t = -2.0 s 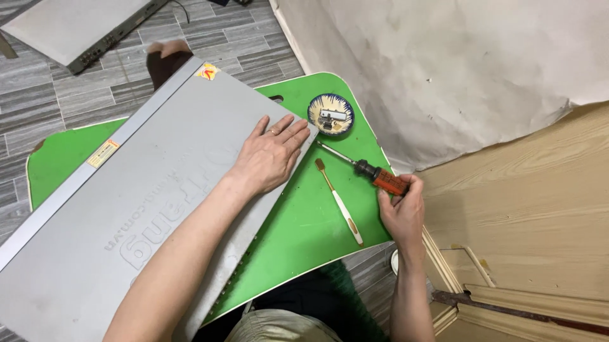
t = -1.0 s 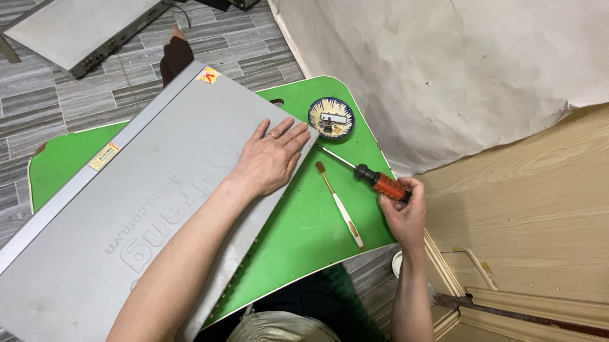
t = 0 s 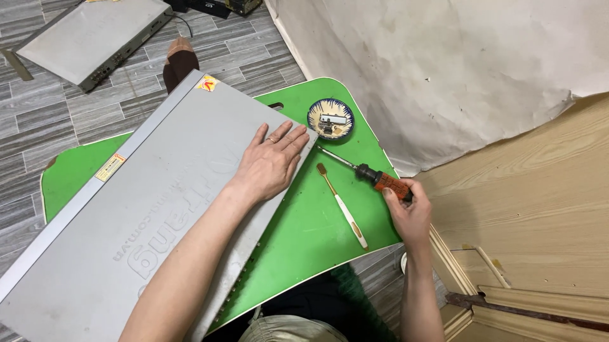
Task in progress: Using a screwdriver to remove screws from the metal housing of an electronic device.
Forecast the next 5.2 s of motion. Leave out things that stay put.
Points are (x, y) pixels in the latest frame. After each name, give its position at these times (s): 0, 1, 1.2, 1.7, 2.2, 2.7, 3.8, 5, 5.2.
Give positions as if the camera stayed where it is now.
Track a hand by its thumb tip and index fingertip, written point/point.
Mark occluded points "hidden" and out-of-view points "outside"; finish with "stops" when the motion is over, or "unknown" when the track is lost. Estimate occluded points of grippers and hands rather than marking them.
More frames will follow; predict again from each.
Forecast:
orange and black screwdriver: (370, 176) (366, 181) (366, 182) (377, 202) (377, 209) (374, 209) (371, 217) (382, 204) (386, 200)
silver metal player with embossed logo: (158, 224) (166, 222) (163, 218) (163, 220) (177, 212) stops
white and gold toothbrush: (343, 206) (343, 206) (343, 206) (343, 206) (343, 206) (342, 241) (285, 109) (309, 98) (309, 98)
left hand: (297, 157)/(308, 135) (171, 109)/(148, 128) (169, 106)/(145, 127) (187, 106)/(159, 113) (324, 187)/(333, 173) (362, 271)/(357, 264) (309, 100)/(308, 98) (322, 167)/(332, 143) (322, 166)/(332, 144)
right hand: (384, 191)/(397, 181) (381, 201)/(394, 182) (381, 202)/(394, 184) (390, 230)/(405, 210) (387, 234)/(402, 217) (387, 235)/(400, 214) (388, 246)/(407, 223) (402, 227)/(411, 220) (411, 219)/(420, 207)

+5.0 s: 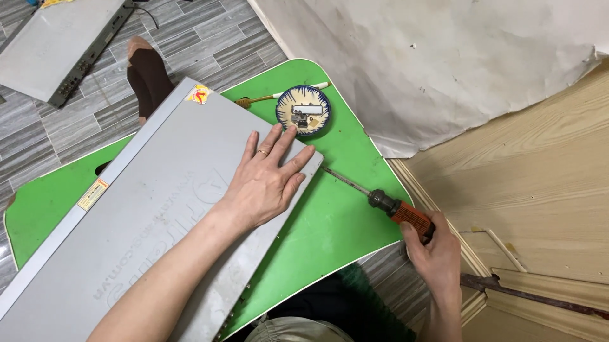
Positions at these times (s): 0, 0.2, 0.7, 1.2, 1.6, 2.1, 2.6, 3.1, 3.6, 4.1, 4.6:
right hand: (404, 227)/(416, 216) (413, 219)/(424, 203) (410, 225)/(415, 228) (424, 220)/(423, 211) (430, 219)/(421, 211) (424, 220)/(431, 198) (416, 230)/(435, 204) (416, 236)/(432, 212) (422, 228)/(421, 221) (404, 240)/(423, 212) (405, 226)/(416, 205)

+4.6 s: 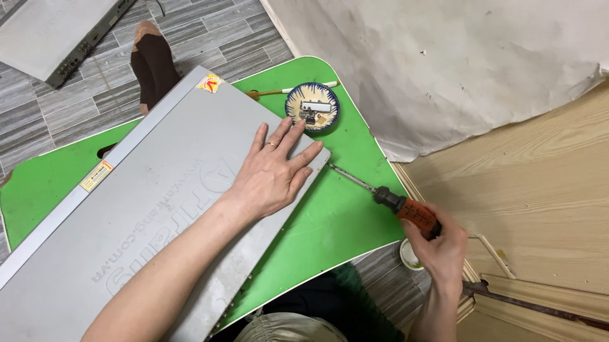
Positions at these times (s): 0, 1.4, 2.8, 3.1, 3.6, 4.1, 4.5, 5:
orange and black screwdriver: (386, 199) (347, 266) (338, 265) (339, 266) (339, 267) (348, 258) stops
left hand: (307, 170)/(318, 143) (282, 248)/(272, 191) (273, 231)/(270, 185) stops
right hand: (404, 224)/(417, 204) (364, 293)/(358, 269) (354, 294)/(348, 263) (354, 295)/(350, 265) (354, 293)/(354, 261) (363, 286)/(375, 257) stops

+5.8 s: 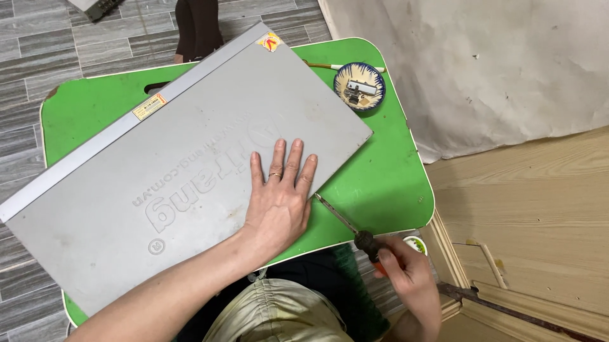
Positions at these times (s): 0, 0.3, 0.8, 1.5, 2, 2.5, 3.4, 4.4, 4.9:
right hand: (382, 259)/(379, 241) (383, 267)/(395, 237) (382, 272)/(394, 243) (390, 261)/(397, 237) (389, 265)/(397, 239) (389, 272)/(401, 241) (385, 265)/(393, 248) (389, 261)/(386, 251) (381, 266)/(386, 248)

